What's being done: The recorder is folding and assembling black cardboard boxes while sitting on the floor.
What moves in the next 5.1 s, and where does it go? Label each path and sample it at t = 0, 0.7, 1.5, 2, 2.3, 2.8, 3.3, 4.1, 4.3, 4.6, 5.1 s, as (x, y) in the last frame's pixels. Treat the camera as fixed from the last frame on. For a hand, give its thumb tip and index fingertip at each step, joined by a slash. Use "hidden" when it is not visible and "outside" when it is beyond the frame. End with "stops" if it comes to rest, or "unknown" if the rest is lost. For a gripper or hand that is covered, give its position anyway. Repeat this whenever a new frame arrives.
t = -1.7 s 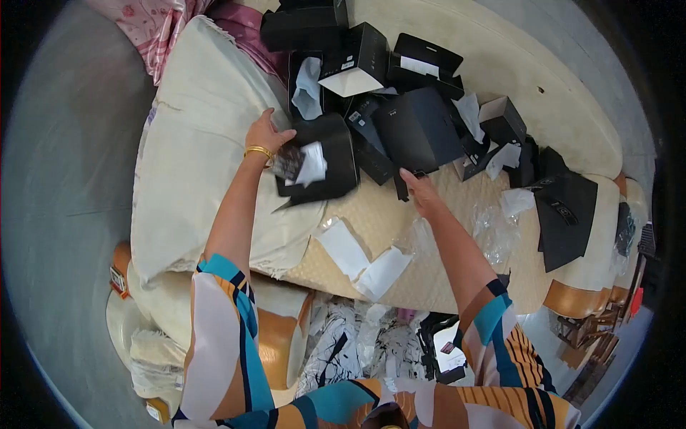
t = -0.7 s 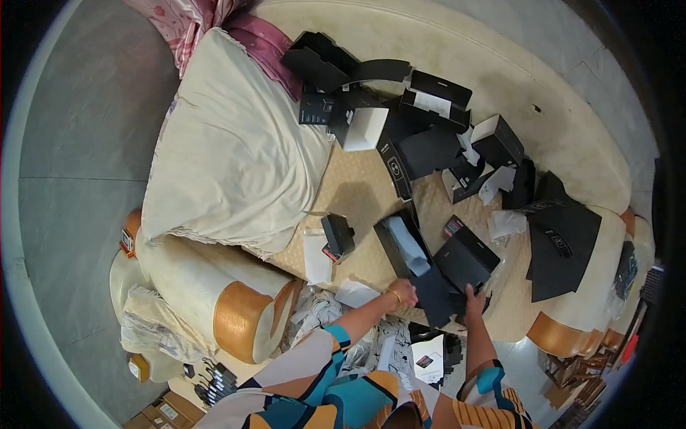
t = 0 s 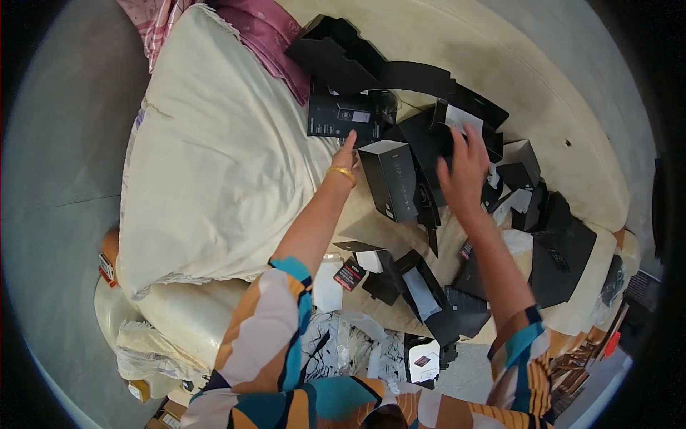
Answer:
black printed box sleeve: (388, 180) (388, 180) (388, 180) (388, 180) (405, 223) (397, 213) stops
black box with long flap: (338, 56) (427, 107) (419, 256) (484, 329) (494, 286) (494, 286) (494, 286) (494, 286) (494, 286) (494, 286) hidden
black box with product pictures: (343, 113) (385, 156) (371, 290) (438, 302) (434, 321) (434, 321) (434, 321) (434, 321) hidden hidden hidden
open black box with white leaflet: (469, 118) (495, 160) (477, 177) (477, 177) (477, 177) (454, 162) (446, 169) (475, 223) (526, 266) (474, 345) (476, 319)
left hand: (353, 134)/(354, 144) (410, 170)/(400, 166) (364, 288)/(366, 283) (416, 311)/(416, 295) (408, 233)/(402, 203) (429, 150)/(389, 121) (424, 163)/(402, 141) (464, 208)/(462, 205) (475, 252)/(485, 250) (415, 331)/(427, 321) (458, 130)/(421, 131)
right hand: (449, 161)/(457, 128) (475, 187)/(466, 166) (441, 345)/(442, 336) (463, 370)/(470, 360) (455, 339)/(464, 323) (507, 314)/(507, 309) (556, 241)/(568, 248) (535, 267)/(542, 260) (521, 316)/(527, 310) (481, 369)/(487, 359) (557, 250)/(562, 242)

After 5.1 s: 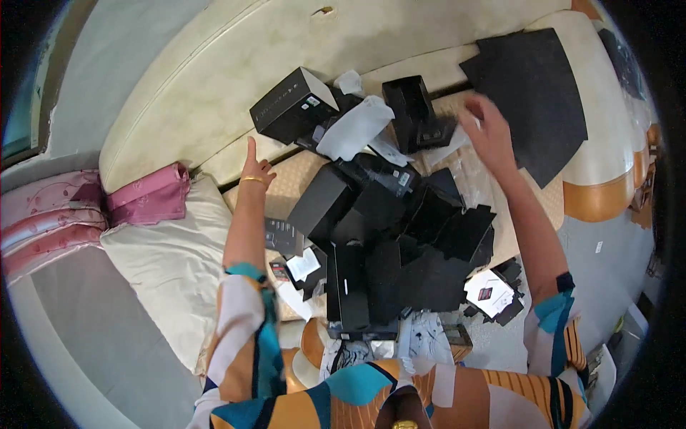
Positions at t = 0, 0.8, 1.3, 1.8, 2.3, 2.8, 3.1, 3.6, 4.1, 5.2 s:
black cardboard sleeve with white inside: (322, 130) (322, 130) (322, 130) (322, 130) (322, 130) (322, 114) (314, 104) (427, 278) (429, 385) (486, 379)
black printed box sleeve: (294, 105) (367, 67) (353, 301) (395, 314) (395, 314) (395, 314) (395, 314) (395, 314) hidden hidden
open black cardboard tray box: (414, 113) (412, 159) (421, 332) hidden hidden hidden hidden hidden hidden hidden
white foam wrapper: (348, 83) (348, 83) (348, 83) (348, 83) (370, 95) (563, 243) (450, 319) hidden hidden hidden
left hand: (251, 139)/(253, 154) (326, 78)/(332, 76) (329, 306)/(333, 286) (328, 289)/(287, 264) (266, 160)/(238, 155) (294, 121)/(287, 123) (273, 123)/(270, 121) (395, 316)/(399, 290) (478, 375)/(463, 383) (508, 386)/(508, 383)
right hand: (455, 123)/(462, 101) (416, 124)/(413, 101) (413, 303)/(410, 284) (414, 248)/(410, 240) (384, 107)/(384, 92) (553, 276)/(555, 264) (445, 334)/(449, 328) (431, 351)/(432, 345) (473, 391)/(460, 383) (516, 391)/(507, 393)

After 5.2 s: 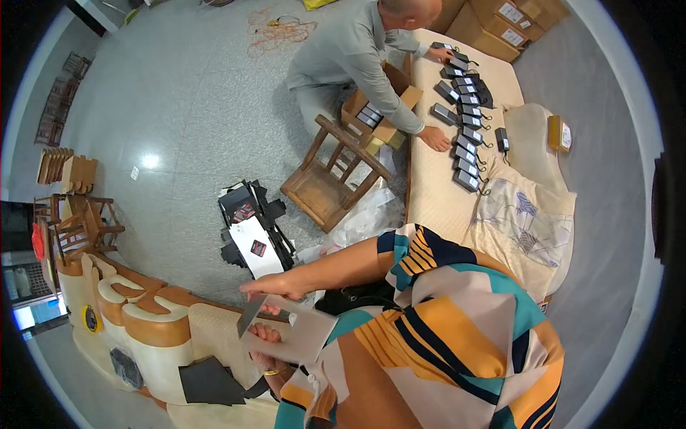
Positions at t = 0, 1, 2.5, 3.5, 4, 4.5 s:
black cardboard sleeve with white inside: (287, 327) (247, 315) (219, 290) (226, 276) (253, 296) (267, 314)
left hand: (260, 333)/(260, 335) (192, 323)/(203, 307) (192, 284)/(187, 282) (197, 276)/(196, 275) (222, 308)/(222, 304) (254, 331)/(250, 331)
right hand: (242, 291)/(258, 304) (198, 322)/(208, 315) (173, 294)/(176, 286) (199, 259)/(199, 256) (227, 300)/(227, 296) (243, 327)/(242, 323)

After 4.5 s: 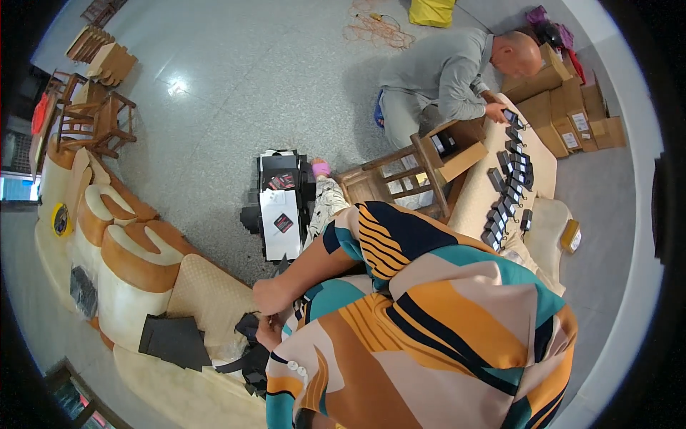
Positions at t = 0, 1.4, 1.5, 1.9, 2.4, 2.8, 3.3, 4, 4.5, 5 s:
black cardboard sleeve with white inside: (281, 295) (257, 244) (250, 242) (241, 265) (263, 239) (276, 256) (300, 263) (298, 260) (311, 258) (333, 254)
left hand: (275, 313)/(270, 312) (275, 258)/(255, 253) (267, 254)/(247, 253) (254, 273)/(241, 291) (282, 248)/(260, 266) (296, 271)/(282, 287) (304, 267)/(291, 281) (311, 256)/(300, 255) (320, 259)/(313, 257) (325, 255)/(323, 257)
right hand: (274, 308)/(274, 303) (276, 233)/(252, 232) (270, 233)/(246, 230) (260, 249)/(241, 243) (278, 233)/(273, 231) (300, 239)/(282, 228) (310, 259)/(299, 267) (310, 246)/(296, 246) (319, 244)/(313, 245) (326, 243)/(325, 238)

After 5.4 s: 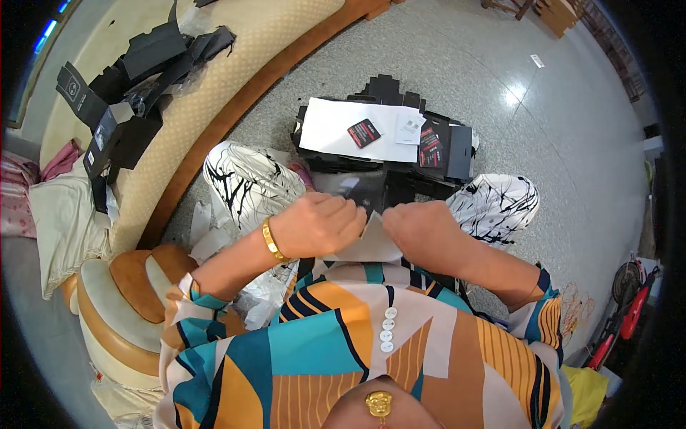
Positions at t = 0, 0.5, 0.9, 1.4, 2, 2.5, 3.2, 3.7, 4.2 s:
black cardboard sleeve with white inside: (367, 220) (362, 182) (347, 157) (328, 152) (406, 112) (404, 142) (407, 137) (407, 146) (405, 145)
left hand: (350, 224)/(353, 216) (317, 183)/(315, 179) (266, 165)/(257, 166) (237, 175)/(236, 162) (344, 121)/(343, 123) (351, 152)/(343, 158) (360, 148)/(358, 129) (371, 147)/(382, 139) (371, 143)/(379, 135)
right hand: (395, 234)/(395, 230) (415, 193)/(420, 197) (435, 180)/(438, 181) (412, 189)/(408, 193) (459, 146)/(462, 148) (450, 167)/(457, 170) (438, 161)/(435, 141) (438, 175)/(439, 145) (436, 171)/(441, 142)

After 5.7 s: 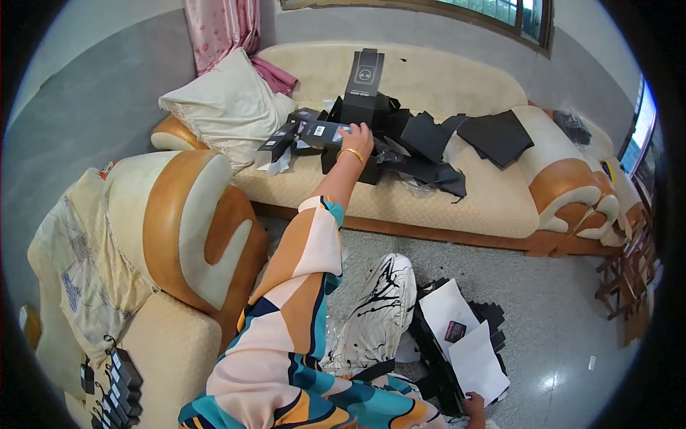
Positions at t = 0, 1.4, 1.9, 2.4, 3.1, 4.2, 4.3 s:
black cardboard sleeve with white inside: (478, 365) (520, 381) (520, 381) (520, 381) hidden hidden hidden
black printed box sleeve: (325, 134) (463, 373) (455, 385) (434, 394) (438, 389) (466, 398) (480, 396)
left hand: (365, 144)/(366, 135) (505, 318)/(491, 331) (494, 338)/(480, 343) (508, 356)/(492, 360) (493, 343)/(474, 353) (505, 353)/(493, 355) (517, 359)/(508, 360)
right hand: (465, 400)/(467, 395) (508, 359)/(509, 347) (483, 368)/(481, 362) (484, 374)/(481, 362) (463, 377)/(475, 362) (490, 410)/(486, 388) (497, 411)/(493, 392)

